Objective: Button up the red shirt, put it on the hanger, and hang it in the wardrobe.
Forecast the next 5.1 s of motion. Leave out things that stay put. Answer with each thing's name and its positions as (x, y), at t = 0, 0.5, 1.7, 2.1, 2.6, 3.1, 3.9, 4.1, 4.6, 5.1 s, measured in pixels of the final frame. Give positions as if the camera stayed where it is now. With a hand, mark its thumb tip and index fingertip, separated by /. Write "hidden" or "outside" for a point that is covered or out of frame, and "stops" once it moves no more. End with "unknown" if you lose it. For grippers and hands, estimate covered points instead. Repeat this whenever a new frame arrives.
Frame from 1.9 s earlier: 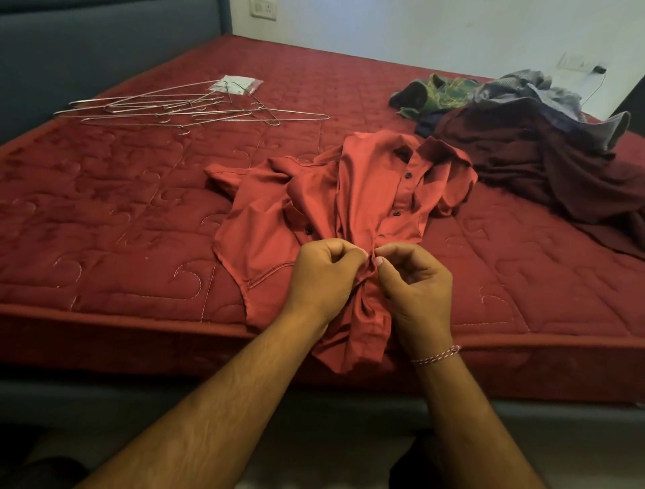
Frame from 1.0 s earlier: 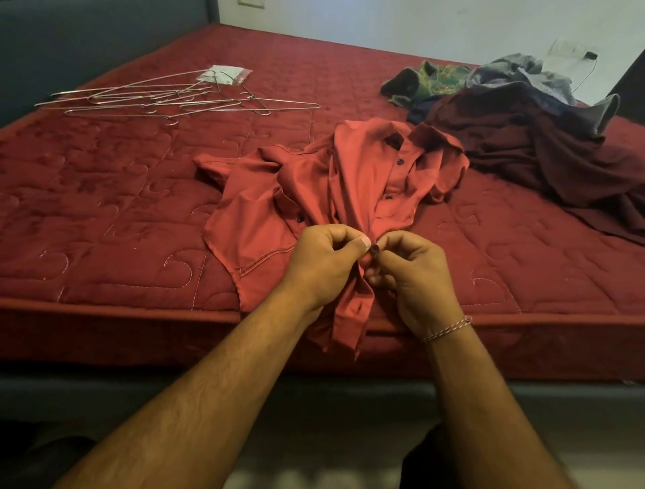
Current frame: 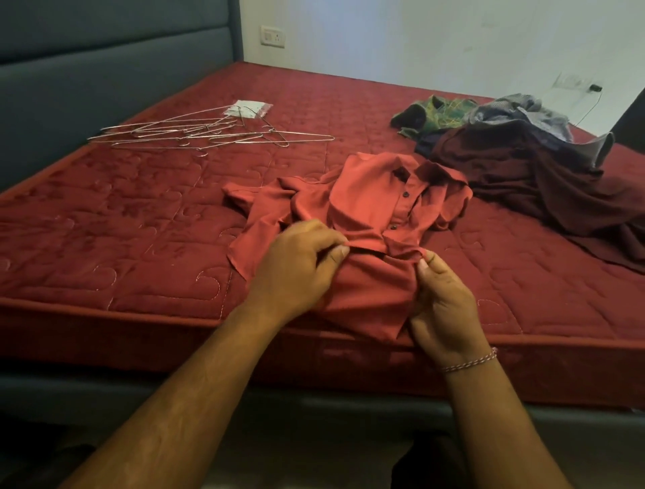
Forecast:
red shirt: (358, 222) (385, 224) (329, 198) (334, 202) (336, 205) (333, 205) (334, 204) (335, 204) (336, 207) (343, 214)
left hand: (345, 246)/(347, 245) (287, 200)/(299, 197) (342, 267)/(333, 263) (324, 261)/(325, 262) (332, 261)/(332, 264) (334, 261)/(335, 268) (322, 255)/(328, 260) (308, 249)/(320, 247) (273, 236)/(275, 229) (329, 287)/(342, 264)
right hand: (416, 255)/(402, 249) (469, 215)/(478, 217) (349, 266)/(347, 263) (348, 269)/(352, 266) (351, 267)/(346, 261) (340, 274)/(343, 264) (344, 273)/(344, 266) (332, 279)/(335, 273) (360, 276)/(361, 277) (385, 318)/(388, 311)

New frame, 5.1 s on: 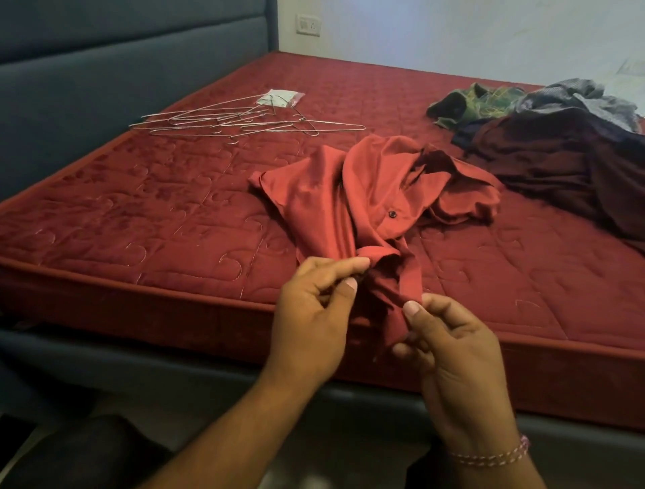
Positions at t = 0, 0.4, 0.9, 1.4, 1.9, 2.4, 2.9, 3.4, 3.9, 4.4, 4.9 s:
left hand: (350, 277)/(364, 254) (378, 296)/(377, 279) (379, 287)/(382, 277) (372, 286)/(371, 271) (376, 285)/(363, 254) (372, 284)/(363, 264) (371, 282)/(358, 265) (369, 286)/(362, 271) (367, 284)/(358, 270) (364, 290)/(364, 281) (360, 286)/(357, 274)
right hand: (407, 313)/(411, 306) (403, 303)/(403, 284) (389, 291)/(426, 264) (382, 293)/(412, 267) (396, 297)/(403, 267) (382, 289)/(408, 266) (379, 295)/(405, 272) (375, 291)/(405, 265) (382, 289)/(409, 262) (366, 302)/(385, 258) (366, 298)/(381, 263)

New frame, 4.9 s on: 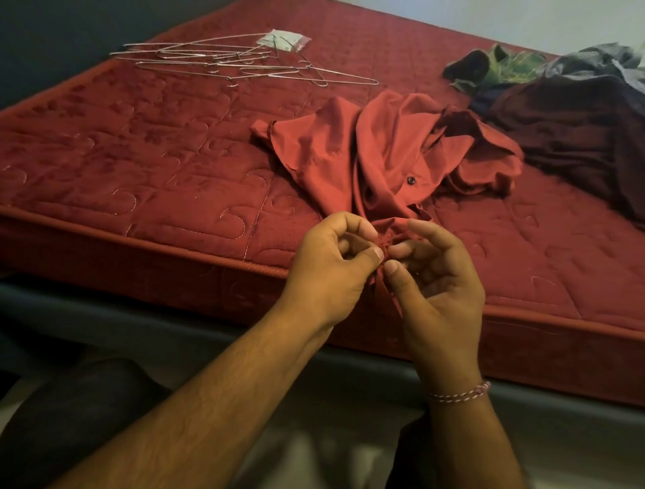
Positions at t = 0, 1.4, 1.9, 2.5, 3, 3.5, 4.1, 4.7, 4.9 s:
red shirt: (385, 161) (356, 220) (328, 219) (313, 198) (318, 203) (337, 182) (338, 178) (359, 174) (383, 175)
metal wire hanger: (232, 74) (232, 74) (232, 74) (232, 74) (247, 107) (230, 102) outside (330, 31) (380, 20)
left hand: (378, 252)/(378, 239) (316, 214)/(301, 207) (319, 166)/(325, 95) (247, 104)/(243, 89) (224, 118)/(207, 90) (191, 90)/(174, 94) (100, 17)/(101, 13) (215, 37)/(237, 62) (272, 26)/(291, 59)
right hand: (386, 266)/(408, 228) (444, 144)/(447, 154) (356, 120)/(337, 100) (331, 148)/(329, 135) (348, 149)/(350, 144) (442, 75)/(444, 74) outside/(454, 1) outside outside

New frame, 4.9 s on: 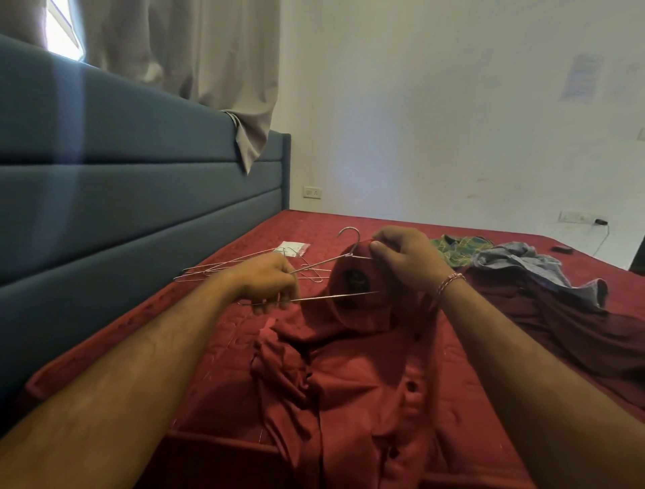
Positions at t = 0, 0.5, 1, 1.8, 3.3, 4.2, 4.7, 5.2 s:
red shirt: (353, 368) (370, 374) (386, 377) (355, 388) (336, 417) (333, 426) (324, 415) (322, 418)
metal wire hanger: (341, 277) (364, 272) (374, 260) (379, 294) (316, 351) stops
left hand: (283, 289)/(293, 304) (321, 255)/(325, 233) (343, 287)/(350, 287) (308, 285)/(314, 274) (297, 369)/(297, 340) (321, 356)/(316, 361) (313, 345)/(314, 363) (320, 351)/(325, 356)
right hand: (373, 245)/(369, 250) (394, 232)/(386, 251) (432, 235)/(421, 252) (440, 274)/(444, 294) (358, 362)/(368, 368) (353, 362)/(354, 363) (319, 368)/(320, 365) (319, 377)/(324, 375)

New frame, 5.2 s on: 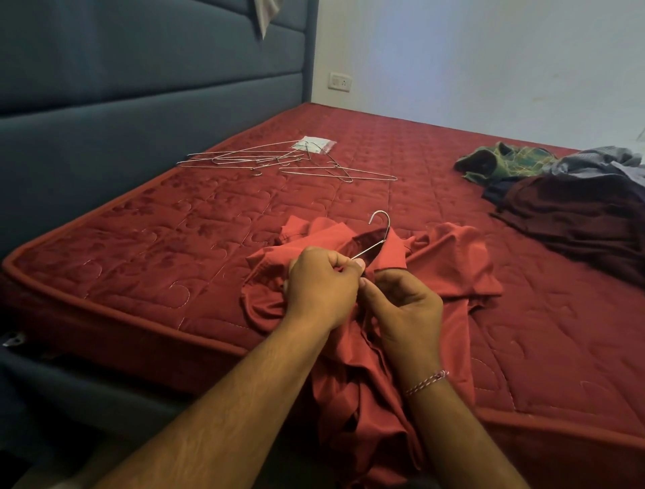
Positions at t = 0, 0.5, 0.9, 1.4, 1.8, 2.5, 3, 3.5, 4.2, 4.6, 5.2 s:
red shirt: (363, 333) (360, 333) (360, 337) (363, 343) (365, 344) (364, 342) (394, 316) hidden hidden hidden hidden
metal wire hanger: (377, 244) (377, 244) (377, 244) (377, 244) (377, 244) (377, 244) (395, 190) hidden hidden hidden hidden
left hand: (366, 254)/(373, 260) (364, 274)/(362, 286) (363, 287)/(380, 291) (363, 294)/(377, 275) (381, 297)/(382, 278) (368, 304)/(371, 292) (371, 242)/(373, 237) unknown
right hand: (361, 285)/(368, 284) (360, 291)/(369, 291) (369, 294)/(383, 302) (384, 290)/(388, 293) (391, 295)/(397, 291) (379, 297)/(374, 295) (418, 171)/(411, 189) unknown

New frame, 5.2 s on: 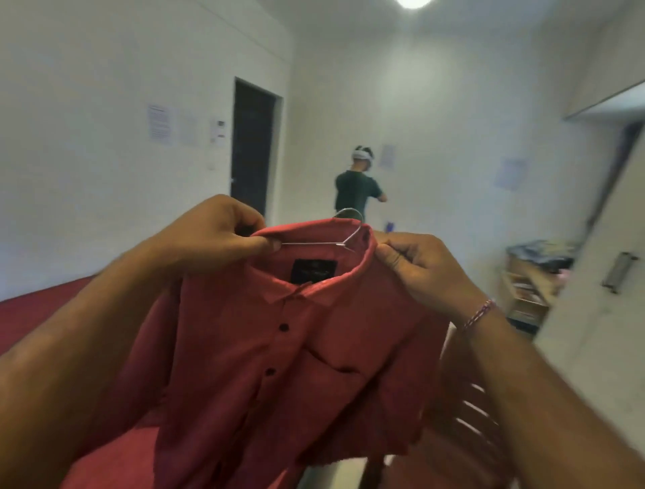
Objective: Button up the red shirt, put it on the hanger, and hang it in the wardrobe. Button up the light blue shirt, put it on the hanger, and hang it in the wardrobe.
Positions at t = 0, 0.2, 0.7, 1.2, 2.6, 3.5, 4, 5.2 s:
red shirt: (292, 363) (402, 366) outside outside hidden hidden hidden hidden
metal wire hanger: (333, 245) (428, 237) outside outside hidden hidden hidden hidden
left hand: (277, 244)/(262, 255) (366, 238)/(345, 250) outside outside unknown
right hand: (376, 245)/(375, 267) (513, 266)/(507, 275) outside unknown

